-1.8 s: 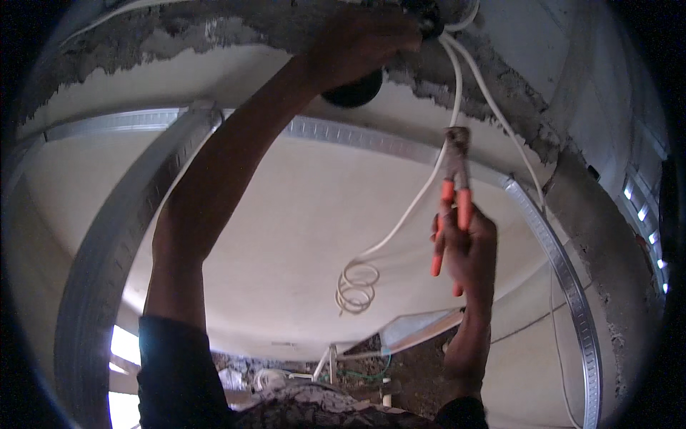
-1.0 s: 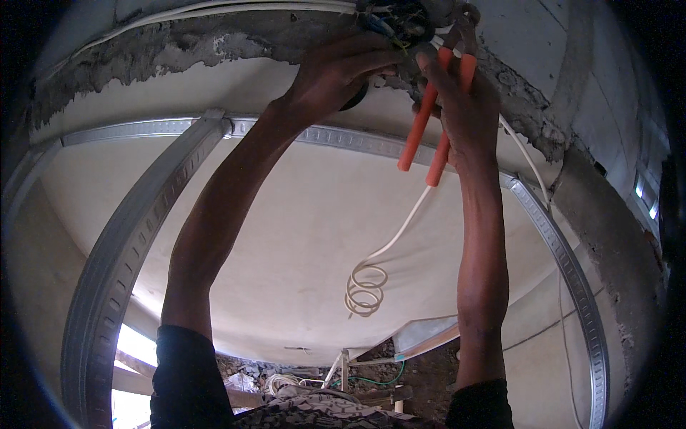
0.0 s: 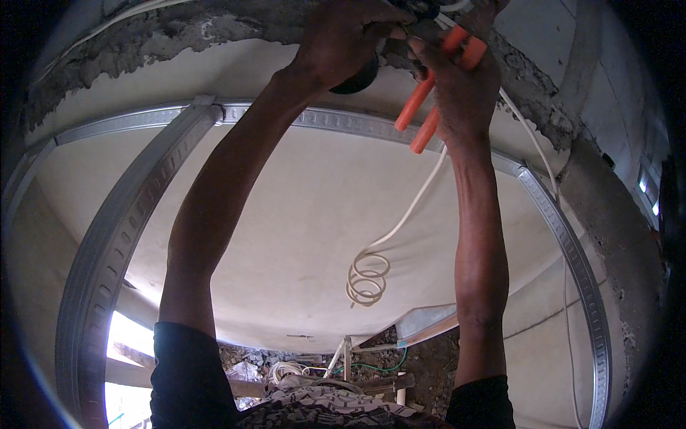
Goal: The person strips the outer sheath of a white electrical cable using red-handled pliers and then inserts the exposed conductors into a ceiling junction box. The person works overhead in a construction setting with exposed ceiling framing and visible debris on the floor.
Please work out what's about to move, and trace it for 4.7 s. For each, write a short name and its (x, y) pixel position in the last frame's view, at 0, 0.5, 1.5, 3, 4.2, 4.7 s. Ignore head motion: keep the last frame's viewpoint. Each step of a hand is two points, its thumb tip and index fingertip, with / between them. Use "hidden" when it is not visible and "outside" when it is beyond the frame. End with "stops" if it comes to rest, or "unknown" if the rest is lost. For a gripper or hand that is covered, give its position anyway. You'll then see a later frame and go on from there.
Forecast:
red-handled pliers: (456, 62) (458, 60) (460, 40) (495, 59) (490, 89) (479, 101)
yellow wire ends: (405, 32) (406, 30) (413, 34) (420, 32) hidden hidden
left hand: (378, 26)/(404, 16) (381, 24)/(391, 14) (394, 29)/(401, 28) (396, 35)/(402, 34) (396, 33)/(397, 30) (400, 37)/(407, 31)
right hand: (414, 44)/(431, 46) (420, 38)/(429, 39) (426, 30)/(439, 21) (507, 66)/(485, 42) (458, 90)/(467, 99) (455, 97)/(460, 106)

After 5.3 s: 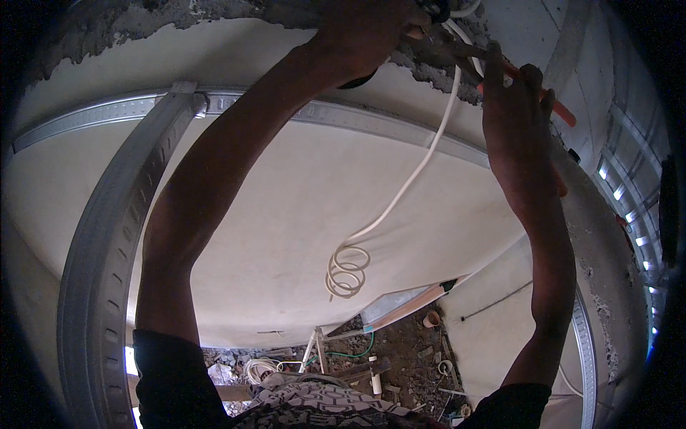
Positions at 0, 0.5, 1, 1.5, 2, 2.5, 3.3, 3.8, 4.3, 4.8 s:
red-handled pliers: (497, 75) (501, 74) (488, 81) (490, 100) (491, 100) (494, 101) (487, 96) (477, 89) (480, 112) (485, 90)
left hand: (409, 40)/(410, 31) (402, 35)/(407, 30) (400, 33)/(409, 30) (398, 28)/(416, 17) (408, 27)/(411, 19) (406, 29)/(411, 19) (412, 31)/(423, 27) (408, 23)/(423, 26) stops
right hand: (500, 98)/(492, 54) (493, 91)/(486, 45) (496, 87)/(485, 56) (463, 94)/(460, 102) (461, 98)/(461, 100) (467, 88)/(460, 100) (476, 111)/(475, 99) (461, 95)/(465, 84) (461, 93)/(442, 106) (487, 110)/(481, 81)

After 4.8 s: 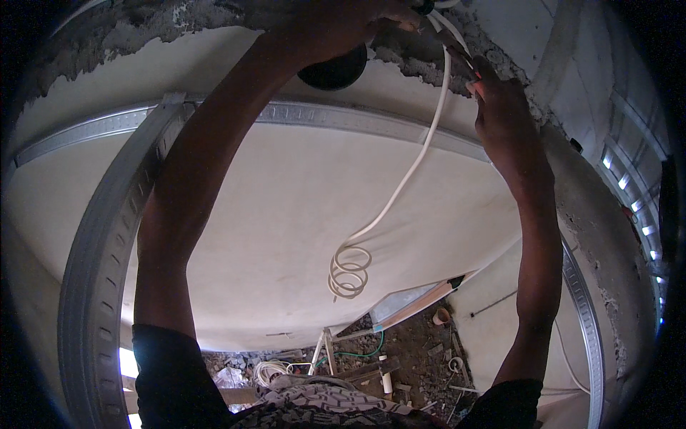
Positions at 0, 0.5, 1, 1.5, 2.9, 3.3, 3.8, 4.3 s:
red-handled pliers: (477, 82) (487, 77) (475, 76) (478, 98) (473, 73) (479, 80) (477, 104) (482, 111)
right hand: (481, 101)/(473, 72) (491, 87)/(474, 42) (479, 83)/(465, 57) (446, 89)/(443, 95) (482, 90)/(476, 73) (473, 85)/(463, 60) (441, 97)/(443, 102) (461, 102)/(459, 91)

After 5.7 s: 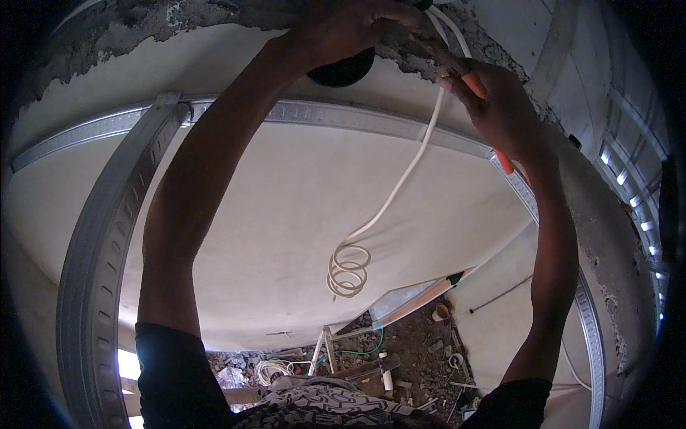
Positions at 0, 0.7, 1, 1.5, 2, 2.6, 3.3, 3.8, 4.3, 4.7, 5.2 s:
red-handled pliers: (473, 86) (461, 112) (502, 147) (435, 251) (496, 92) (500, 86) (500, 79) (495, 83) (487, 92) (486, 98) (477, 106)
left hand: (386, 17)/(416, 15) (378, 19)/(410, 14) (379, 17)/(399, 7) (398, 22)/(392, 15) (394, 21)/(402, 10) (395, 21)/(407, 7) (397, 23)/(406, 7) (400, 21)/(406, 7) (392, 19)/(405, 8) (384, 20)/(399, 11) (387, 24)/(403, 11)
right hand: (447, 81)/(450, 77) (442, 100)/(420, 95) (506, 115)/(484, 91) (452, 223)/(439, 201) (497, 108)/(493, 59) (493, 94)/(489, 41) (482, 81)/(481, 37) (489, 82)/(474, 41) (455, 85)/(455, 80) (449, 87)/(474, 110) (457, 78)/(436, 94)

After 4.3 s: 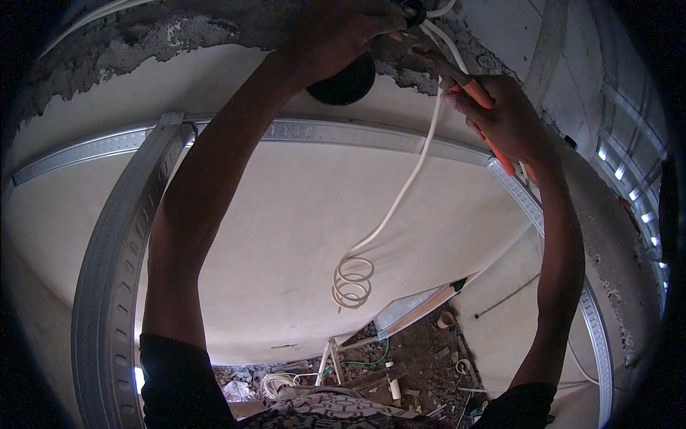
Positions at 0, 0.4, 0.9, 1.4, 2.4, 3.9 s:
red-handled pliers: (482, 103) (481, 109) (473, 119) (466, 102) (484, 93) (477, 182)
left hand: (388, 35)/(400, 23) (380, 36)/(395, 27) (383, 40)/(399, 27) (377, 40)/(409, 38) (385, 37)/(405, 25) (397, 43)/(403, 30)
right hand: (451, 98)/(451, 92) (445, 101)/(470, 122) (452, 93)/(433, 108) (469, 112)/(465, 81) (480, 99)/(468, 59) (502, 141)/(466, 136)

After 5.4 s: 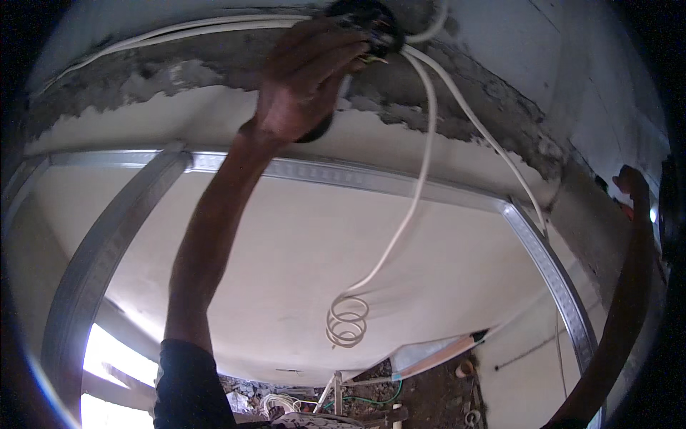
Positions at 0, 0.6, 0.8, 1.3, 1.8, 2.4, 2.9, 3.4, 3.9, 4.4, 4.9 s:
black electrical tape roll: hidden (614, 101) (540, 93) (342, 302) (344, 349) (347, 359) (353, 358) (346, 352) (340, 343) (343, 343) (327, 339)
left hand: (338, 63)/(359, 51) (322, 28)/(300, 14) (384, 179)/(358, 128) (352, 316)/(343, 275) (347, 360)/(346, 334) (351, 369)/(351, 344) (353, 370)/(360, 343) (353, 364)/(355, 334) (352, 356)/(349, 326) (353, 355)/(350, 327) (332, 348)/(331, 327)
right hand: (610, 170)/(616, 173) (612, 108)/(614, 111) (561, 134)/(551, 120) (362, 320)/(352, 307) (349, 347)/(350, 349) (365, 361)/(359, 356) (369, 369)/(369, 355) (363, 349)/(360, 343) (357, 343)/(356, 336) (361, 340)/(361, 339) (354, 342)/(356, 313)

